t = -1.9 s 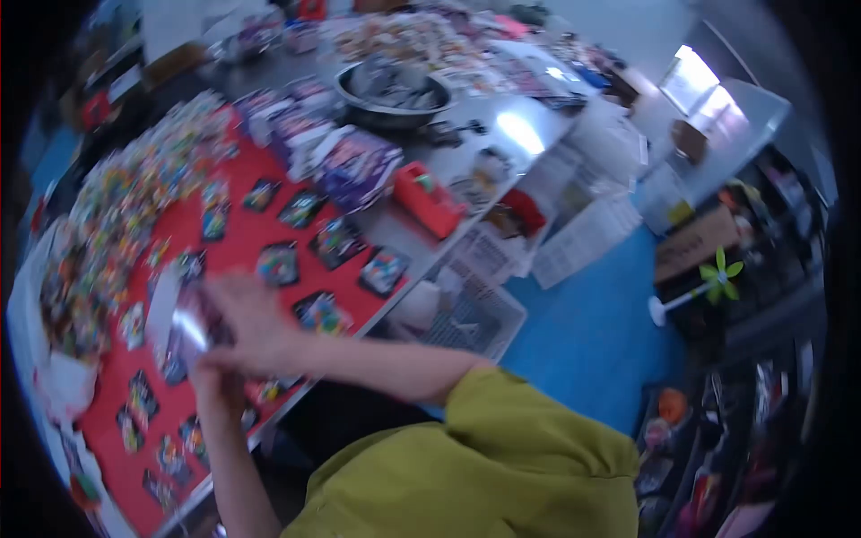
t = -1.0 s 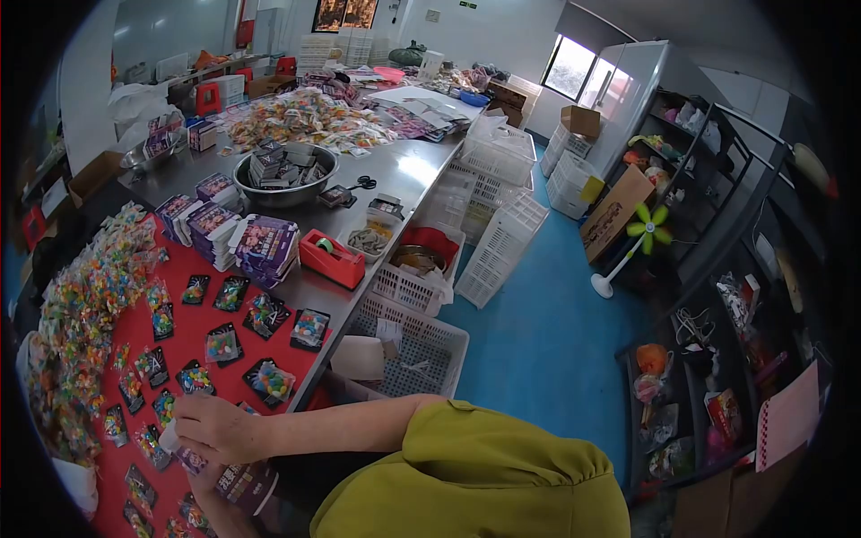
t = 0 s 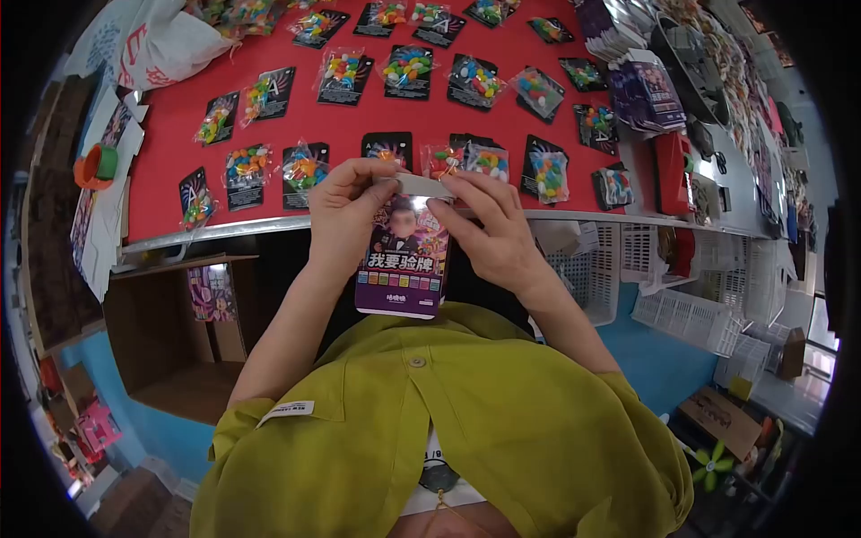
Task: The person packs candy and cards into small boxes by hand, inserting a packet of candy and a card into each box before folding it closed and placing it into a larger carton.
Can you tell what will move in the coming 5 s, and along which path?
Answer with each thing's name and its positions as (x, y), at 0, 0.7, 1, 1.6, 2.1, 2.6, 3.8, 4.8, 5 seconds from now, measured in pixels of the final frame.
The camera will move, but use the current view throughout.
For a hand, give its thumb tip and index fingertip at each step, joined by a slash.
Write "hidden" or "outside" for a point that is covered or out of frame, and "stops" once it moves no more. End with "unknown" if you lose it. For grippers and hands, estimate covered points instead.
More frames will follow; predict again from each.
purple printed candy box: (405, 253) (462, 227) (430, 103) (430, 106) (430, 119) (433, 112) (270, 145) (374, 218) (371, 207)
candy packet with black cards: (387, 151) (387, 151) (387, 151) (387, 151) (387, 151) (387, 151) (387, 151) (384, 110) (370, 130)
left hand: (390, 184)/(391, 168) (370, 213)/(416, 175) (385, 75)/(406, 71) (395, 93)/(424, 68) (411, 123)/(422, 99) (419, 101)/(420, 92) (236, 131)/(284, 95) (371, 229)/(420, 197) (367, 233)/(397, 176)
right hand: (461, 226)/(438, 205) (459, 220)/(465, 179) (454, 126)/(454, 114) (475, 91)/(460, 79) (461, 119)/(454, 86) (457, 100)/(446, 85) (376, 152)/(379, 96) (392, 96)/(394, 83) (380, 136)/(385, 119)

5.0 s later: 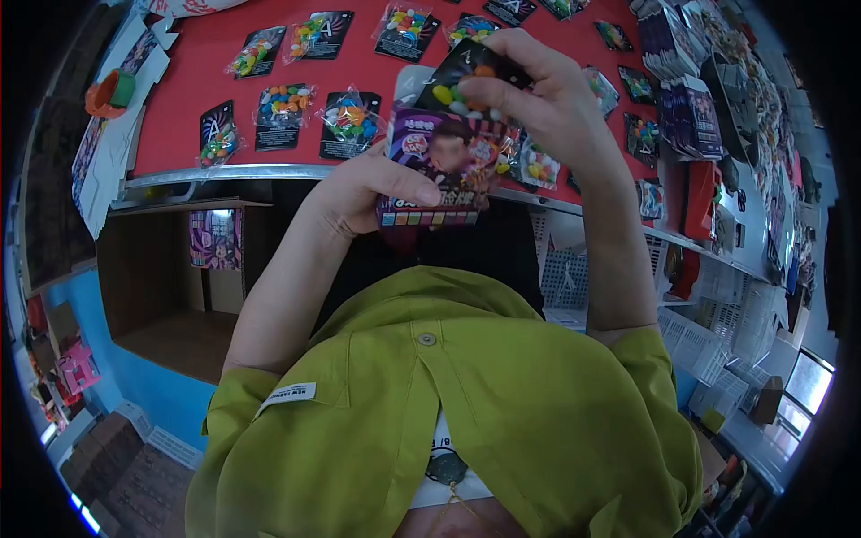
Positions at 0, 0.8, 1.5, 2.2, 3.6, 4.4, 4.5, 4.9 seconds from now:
purple printed candy box: (439, 168) (404, 141) (452, 150) (436, 167) hidden (161, 143) stops
purple printed candy box: (696, 118) (696, 118) (696, 118) (696, 118) (694, 116) (436, 174) (444, 186) (433, 155)
left hand: (435, 195)/(468, 142) (400, 118)/(421, 86) (427, 164)/(423, 133) (428, 166)/(425, 149) (172, 94)/(151, 74) (447, 161)/(461, 134) (449, 168)/(457, 139) (411, 110)/(390, 91)
right hand: (468, 95)/(471, 80) (458, 125)/(448, 103) (461, 157)/(458, 128) (469, 172)/(462, 149) (725, 128)/(723, 132) (452, 142)/(456, 102) (457, 134)/(463, 95) (477, 127)/(480, 113)

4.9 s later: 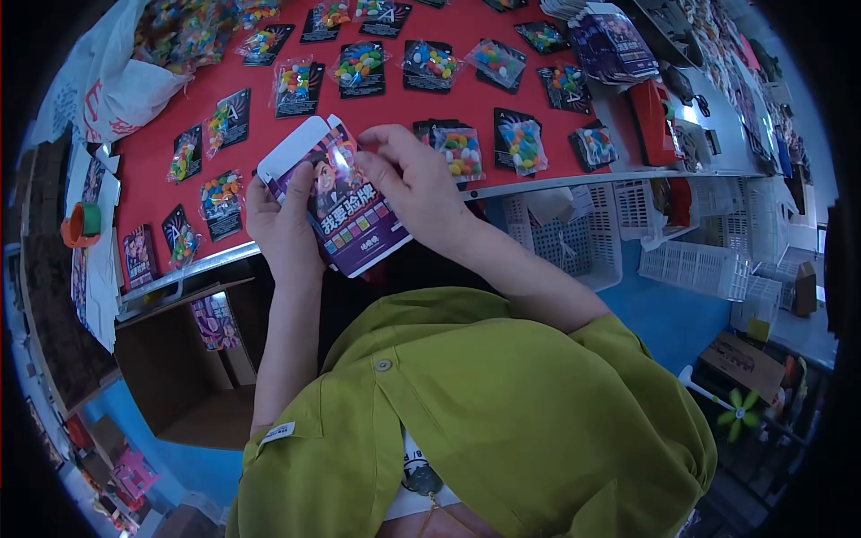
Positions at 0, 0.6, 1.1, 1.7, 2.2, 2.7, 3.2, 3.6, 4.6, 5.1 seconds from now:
purple printed candy box: (339, 199) (327, 224) (338, 174) (314, 160) (330, 145) (327, 167) (333, 157) (332, 162) (297, 185) (343, 183)
left hand: (304, 168)/(287, 156) (308, 160)/(300, 140) (305, 149)/(313, 129) (320, 160)/(323, 135) (332, 146)/(336, 118) (343, 179)/(326, 130) (334, 166)/(330, 132) (329, 167)/(345, 131) (295, 163)/(322, 137) (362, 168)/(372, 151)
right hand: (361, 160)/(365, 143) (380, 173)/(364, 150) (382, 176)/(369, 150) (360, 143)/(340, 127) (377, 141)/(355, 114) (366, 166)/(345, 136) (366, 154)/(352, 132) (371, 158)/(345, 133) (416, 185)/(398, 154) (446, 153)/(440, 115)

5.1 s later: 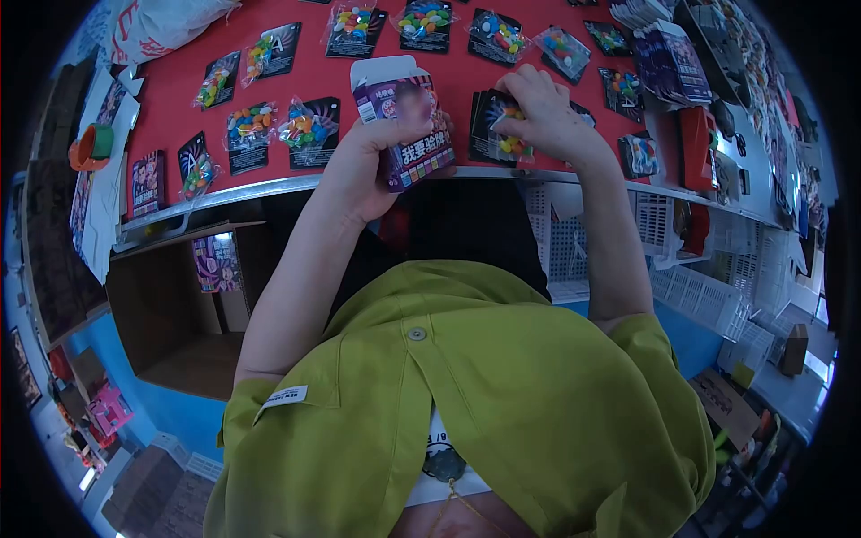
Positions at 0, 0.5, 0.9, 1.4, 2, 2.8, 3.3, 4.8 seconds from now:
purple printed candy box: (405, 129) (459, 154) (459, 139) (473, 108) (459, 108) (478, 140) (474, 147) (140, 176)
candy packet with black cards: (502, 128) (506, 65) (485, 66) (472, 89) hidden hidden hidden hidden
left hand: (426, 119)/(434, 105) (462, 133)/(492, 132) (467, 177)/(489, 121) (480, 167)/(497, 96) (463, 99)/(481, 89) (453, 125)/(479, 114) (457, 161)/(469, 133) (155, 153)/(139, 135)
right hand: (501, 126)/(501, 88) (534, 55)/(525, 8) (493, 56)/(481, 14) (518, 96)/(495, 78) (505, 104)/(499, 92) (515, 128)/(510, 110) (496, 155)/(493, 129) (557, 113)/(554, 94)

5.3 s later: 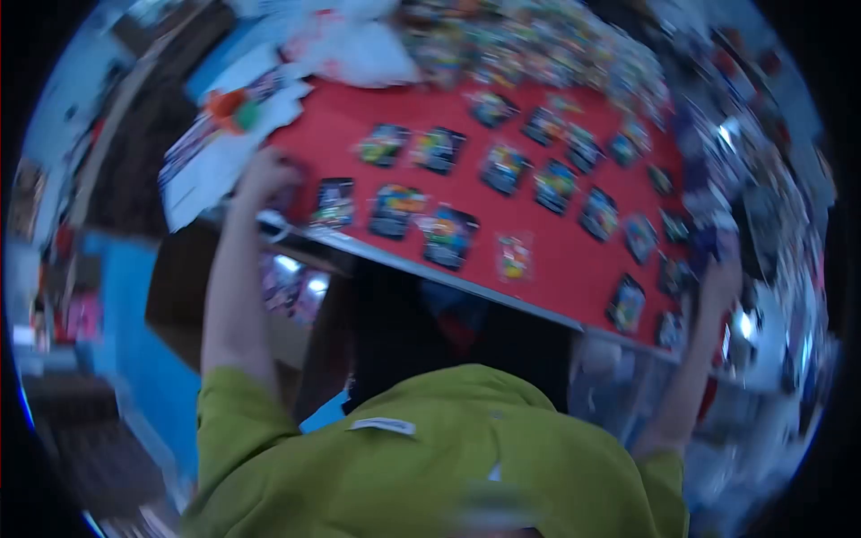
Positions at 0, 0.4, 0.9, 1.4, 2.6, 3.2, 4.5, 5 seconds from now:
purple printed candy box: (282, 182) (265, 178) stops
purple printed candy box: (716, 242) (725, 242) (541, 211) (520, 297) (552, 309) (543, 327) (582, 288) (582, 286)
left hand: (298, 180)/(294, 170) (300, 161)/(275, 140) (571, 230)/(526, 153) (548, 302)/(563, 267) (548, 264)/(547, 263) (547, 273)/(555, 264) (574, 296)/(586, 277) (573, 287)/(587, 274)
right hand: (714, 251)/(729, 238) (715, 255)/(719, 249) (543, 266)/(545, 231) (545, 256)/(545, 234) (594, 298)/(591, 273) (571, 340)/(569, 319) (588, 304)/(597, 286) (591, 299)/(597, 282)

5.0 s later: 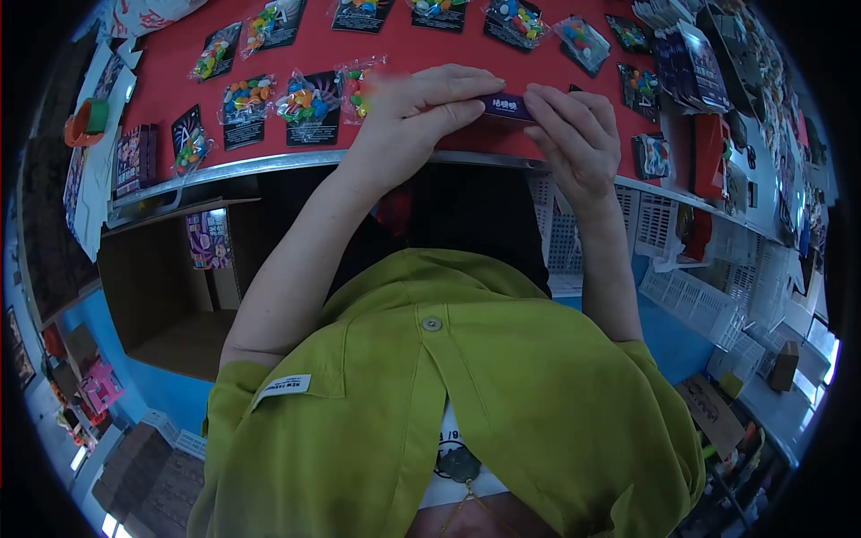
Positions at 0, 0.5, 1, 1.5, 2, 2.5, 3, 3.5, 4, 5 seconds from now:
purple printed candy box: (506, 109) (482, 114) (461, 98) (513, 147) (494, 87) (481, 90) (470, 102) (479, 106) (489, 108) (461, 93)
candy packet with black cards: (587, 125) (587, 125) (583, 128) (566, 64) (514, 66) hidden hidden hidden hidden hidden
left hand: (484, 109)/(501, 87) (447, 64)/(485, 78) (483, 103)/(496, 71) (526, 155)/(537, 144) (500, 151)/(517, 82) (445, 83)/(467, 56) (449, 102)/(462, 76) (461, 109)/(467, 82) (470, 112)/(474, 93) (493, 118)/(471, 17)
right hand: (525, 123)/(525, 97) (526, 170)/(545, 138) (571, 122)/(593, 99) (565, 37)/(571, 28) (567, 35)/(571, 16) (506, 98)/(497, 76) (501, 112)/(498, 79) (505, 113)/(495, 91) (507, 112)/(500, 89) (548, 100)/(549, 51)

